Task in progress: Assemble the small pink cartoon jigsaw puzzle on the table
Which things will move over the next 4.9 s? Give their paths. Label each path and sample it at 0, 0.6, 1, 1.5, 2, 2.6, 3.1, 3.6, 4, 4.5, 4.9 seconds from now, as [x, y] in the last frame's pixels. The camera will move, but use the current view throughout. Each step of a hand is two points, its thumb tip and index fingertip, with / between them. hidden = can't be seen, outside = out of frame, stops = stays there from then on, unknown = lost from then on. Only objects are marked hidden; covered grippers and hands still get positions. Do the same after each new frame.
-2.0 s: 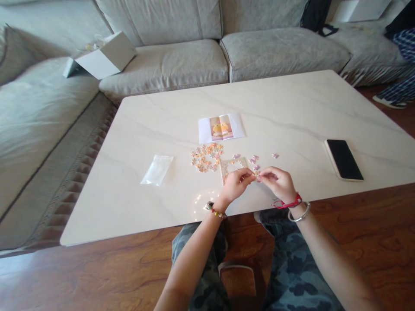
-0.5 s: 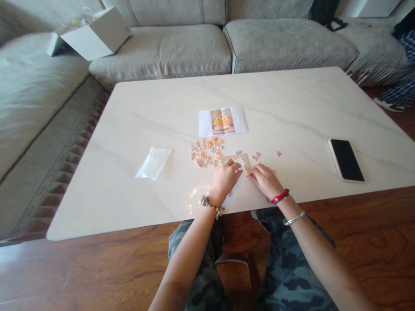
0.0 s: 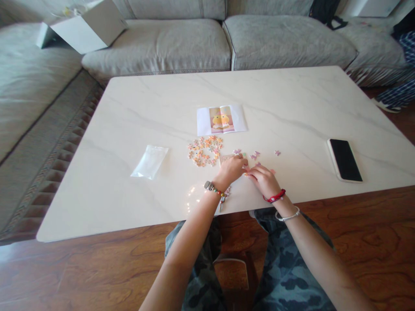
pink puzzle piece: [246, 174] [244, 169] [249, 180] [250, 181] [251, 179] [251, 180] [264, 177] stops
left hand: [246, 169]/[247, 168] [246, 170]/[247, 167] [247, 182]/[248, 179] [229, 174]/[232, 170] [225, 169]/[227, 167] [227, 171]/[230, 168] [219, 168]/[223, 166] [212, 173]/[215, 170] stops
right hand: [249, 175]/[247, 177] [260, 174]/[255, 171] [251, 183]/[249, 180] [254, 184]/[250, 182] [254, 182]/[254, 182] [252, 182]/[252, 183] [275, 175]/[275, 175] [275, 170]/[273, 169] [275, 172]/[271, 173] [275, 171]/[275, 174] [276, 171]/[272, 169]

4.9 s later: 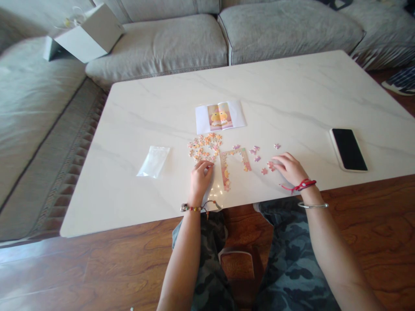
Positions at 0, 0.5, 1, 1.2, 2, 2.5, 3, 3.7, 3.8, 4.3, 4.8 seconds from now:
pink puzzle piece: [265, 171] [265, 171] [265, 171] [265, 171] [264, 171] [258, 171] [254, 172] [248, 171] stops
left hand: [211, 168]/[214, 167] [211, 168]/[214, 166] [211, 168]/[214, 166] [211, 168]/[214, 166] [212, 168]/[214, 167] [216, 170]/[216, 166] [224, 173]/[225, 166] [224, 172]/[222, 163] stops
right hand: [275, 164]/[272, 162] [276, 162]/[276, 162] [276, 163]/[276, 161] [276, 164]/[274, 162] [264, 173]/[264, 172] [261, 174]/[255, 166] [259, 176]/[253, 171] [252, 175]/[248, 175] [251, 175]/[247, 176] [251, 175]/[245, 174] [270, 169]/[266, 166]

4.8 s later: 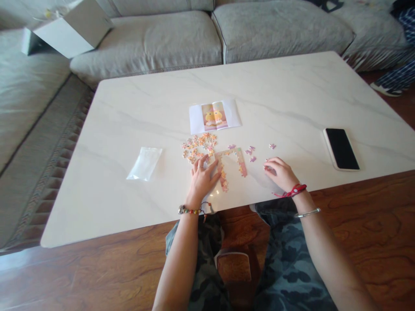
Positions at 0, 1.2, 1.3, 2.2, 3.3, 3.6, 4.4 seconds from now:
left hand: [220, 174]/[218, 162] [220, 168]/[217, 156] [219, 167]/[216, 156] [203, 167]/[192, 153] [217, 171]/[218, 160] [216, 171]/[216, 158] [196, 163]/[200, 163]
right hand: [266, 170]/[262, 167] [241, 164]/[236, 156] [241, 164]/[236, 157] [269, 157]/[267, 152] [246, 166]/[235, 157] [248, 162]/[239, 154] [260, 171]/[260, 172]

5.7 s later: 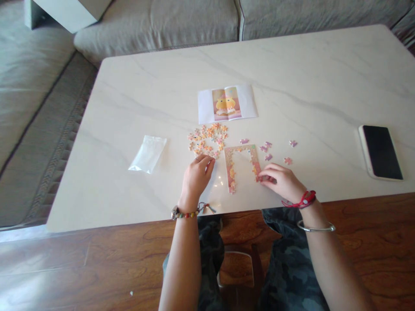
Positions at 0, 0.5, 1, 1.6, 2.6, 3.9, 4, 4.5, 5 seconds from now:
pink puzzle piece: [288, 161] [288, 161] [288, 161] [288, 161] [283, 164] [261, 184] stops
right hand: [262, 181]/[259, 181] [263, 181]/[257, 182] [264, 182]/[260, 185] [264, 180]/[257, 182] [287, 166]/[286, 168] [263, 186]/[265, 187] [261, 187]/[264, 186] [261, 185]/[266, 186] [260, 183]/[265, 184]

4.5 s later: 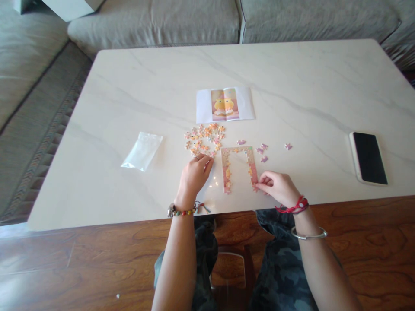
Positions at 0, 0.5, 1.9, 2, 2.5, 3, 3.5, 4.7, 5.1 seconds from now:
purple-pink puzzle piece: [264, 159] [264, 159] [266, 161] [267, 162] [268, 161] [269, 161] [268, 162] [266, 173] [265, 172]
left hand: [213, 162]/[214, 164] [213, 162]/[215, 164] [224, 161]/[227, 152] [223, 162]/[226, 152] [220, 162]/[225, 152] [218, 160]/[222, 150] [204, 156]/[205, 148] [224, 170]/[224, 153] [227, 179]/[226, 163]
right hand: [257, 186]/[261, 187] [255, 184]/[260, 185] [271, 163]/[268, 163] [272, 163]/[269, 162] [256, 165]/[249, 156] [277, 157]/[270, 149] [270, 164]/[270, 165] [266, 181]/[261, 169] [267, 173]/[265, 173]

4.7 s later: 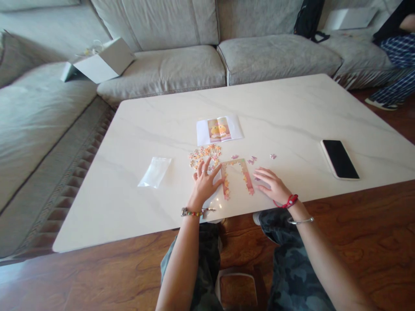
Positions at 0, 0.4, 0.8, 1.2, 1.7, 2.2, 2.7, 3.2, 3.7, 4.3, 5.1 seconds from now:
purple-pink puzzle piece: [257, 179] [257, 178] [254, 198] [251, 197] stops
purple-pink puzzle piece: [273, 156] [273, 156] [273, 156] [273, 156] [273, 156] [273, 156] [273, 156] [274, 159] [261, 185] [246, 196] [246, 195]
left hand: [222, 180]/[221, 167] [225, 188]/[223, 174] [224, 185]/[222, 174] [223, 185]/[223, 175] [224, 184]/[223, 175] [224, 184]/[223, 175] [223, 184]/[223, 175] [224, 184]/[224, 175] [225, 185]/[225, 177] [241, 200]/[243, 193] [246, 200]/[243, 197]
right hand: [258, 185]/[253, 175] [258, 179]/[257, 180] [258, 198]/[257, 199] [254, 200]/[252, 200] [255, 200]/[252, 198] [254, 198]/[251, 199] [265, 190]/[258, 185] [271, 162]/[271, 162] [261, 184]/[261, 182] [250, 196]/[248, 195] [253, 198]/[246, 199]

